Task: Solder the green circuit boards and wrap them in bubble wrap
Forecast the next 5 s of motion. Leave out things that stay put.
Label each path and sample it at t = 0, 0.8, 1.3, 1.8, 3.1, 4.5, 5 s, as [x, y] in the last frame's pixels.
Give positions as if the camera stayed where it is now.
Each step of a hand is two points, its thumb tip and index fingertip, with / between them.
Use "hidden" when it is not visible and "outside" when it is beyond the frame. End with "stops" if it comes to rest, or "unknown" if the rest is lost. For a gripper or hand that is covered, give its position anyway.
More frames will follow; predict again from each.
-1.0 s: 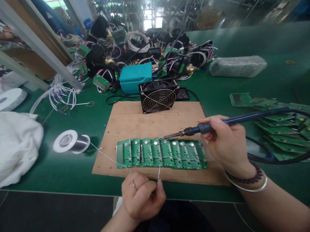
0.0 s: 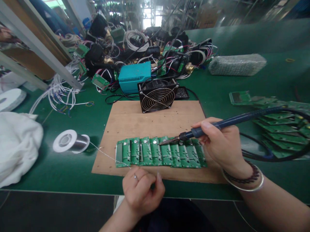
blue soldering iron: [206, 130] [206, 130] [207, 128] [206, 129] [208, 126] [212, 125] [221, 132]
silver solder wire: [158, 170] [158, 169] [157, 172] [157, 170] [158, 170] [156, 177] [79, 207]
left hand: [155, 172]/[156, 188] [155, 170]/[156, 185] [153, 174]/[155, 188] [154, 172]/[155, 186] [155, 171]/[156, 186] [151, 180]/[153, 194] outside
right hand: [198, 123]/[195, 129] [198, 122]/[195, 129] [202, 120]/[197, 126] [199, 120]/[195, 127] [203, 118]/[198, 126] [212, 115]/[205, 124] [246, 131]/[217, 126]

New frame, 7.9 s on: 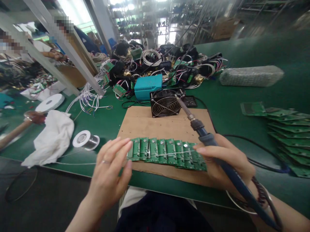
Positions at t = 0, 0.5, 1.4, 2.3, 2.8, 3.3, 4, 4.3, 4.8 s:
blue soldering iron: [212, 147] [220, 147] [217, 127] [217, 129] stops
silver solder wire: [133, 160] [162, 172] [171, 174] [172, 172] [172, 172] [173, 170] stops
left hand: [127, 159]/[133, 142] [154, 172]/[158, 171] [167, 176]/[166, 184] [166, 173]/[166, 182] [167, 173]/[167, 182] [167, 171]/[167, 181] [168, 169]/[168, 181] [168, 171]/[168, 181] [167, 169]/[168, 181]
right hand: [198, 150]/[196, 153] [206, 151]/[213, 133] [211, 123]/[209, 126] [213, 125]/[209, 127] stops

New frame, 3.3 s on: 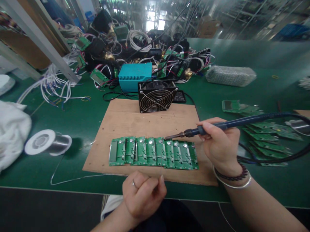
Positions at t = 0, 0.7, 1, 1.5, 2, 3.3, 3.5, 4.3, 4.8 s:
right hand: [202, 124]/[198, 127] [202, 125]/[199, 127] [205, 124]/[200, 127] [203, 125]/[199, 127] [208, 124]/[204, 128] [205, 127]/[201, 130] [204, 126]/[200, 130] [205, 127]/[201, 130] [208, 126]/[205, 129]

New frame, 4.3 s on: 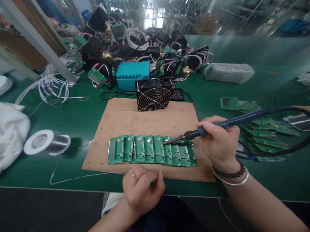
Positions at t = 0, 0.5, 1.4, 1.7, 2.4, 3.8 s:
blue soldering iron: [207, 130] [208, 129] [210, 129] [213, 128] [221, 115] [222, 126]
silver solder wire: [160, 168] [160, 169] [160, 168] [160, 173] [171, 163] [170, 153]
left hand: [156, 170]/[157, 182] [156, 171]/[155, 183] [156, 169]/[156, 180] [155, 174]/[157, 186] [167, 164]/[169, 169] [166, 153]/[167, 161]
right hand: [202, 124]/[198, 127] [205, 123]/[202, 126] [205, 123]/[201, 127] [210, 121]/[205, 124] [228, 107]/[217, 111] [218, 118]/[211, 122]

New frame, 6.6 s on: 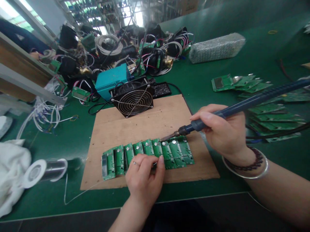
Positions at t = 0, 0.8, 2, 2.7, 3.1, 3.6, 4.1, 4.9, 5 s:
blue soldering iron: [204, 122] [206, 123] [205, 122] [196, 144] [178, 159] [209, 124] [204, 124] [203, 124] [205, 122]
silver solder wire: [161, 154] [163, 158] [166, 163] [166, 170] [167, 177] [160, 192] [159, 188] stops
left hand: [158, 156]/[159, 165] [159, 159]/[160, 169] [162, 164]/[163, 171] [162, 171]/[165, 176] [161, 178]/[165, 177] [154, 194]/[157, 206] [153, 191]/[157, 198] stops
right hand: [197, 114]/[192, 122] [200, 113]/[195, 122] [201, 112]/[194, 122] [203, 174]/[185, 141] [176, 170]/[164, 174] [210, 116]/[199, 120] [201, 114]/[197, 122] [201, 114]/[196, 123] [204, 111]/[200, 121]

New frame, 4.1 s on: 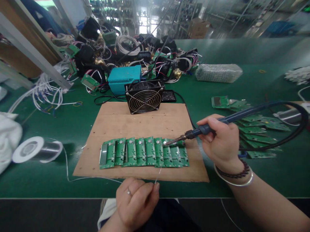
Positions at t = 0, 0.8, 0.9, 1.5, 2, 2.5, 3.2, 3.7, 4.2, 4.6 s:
blue soldering iron: [207, 128] [206, 129] [208, 127] [204, 129] [204, 129] [205, 129] [208, 118] [206, 120] stops
silver solder wire: [156, 180] [156, 180] [156, 182] [157, 175] [157, 176] [157, 174] [172, 165] [170, 159] stops
left hand: [151, 183]/[154, 189] [150, 181]/[153, 189] [150, 183]/[153, 190] [153, 177]/[154, 185] [153, 177]/[154, 184] [152, 175]/[154, 184] [169, 166]/[170, 177] [168, 162]/[168, 171] [169, 159]/[168, 168] [169, 159]/[168, 168]
right hand: [206, 119]/[201, 126] [206, 120]/[200, 127] [209, 118]/[204, 125] [203, 121]/[198, 127] [203, 121]/[199, 127] [205, 122]/[200, 127] [208, 110]/[205, 116] [205, 113]/[201, 118] stops

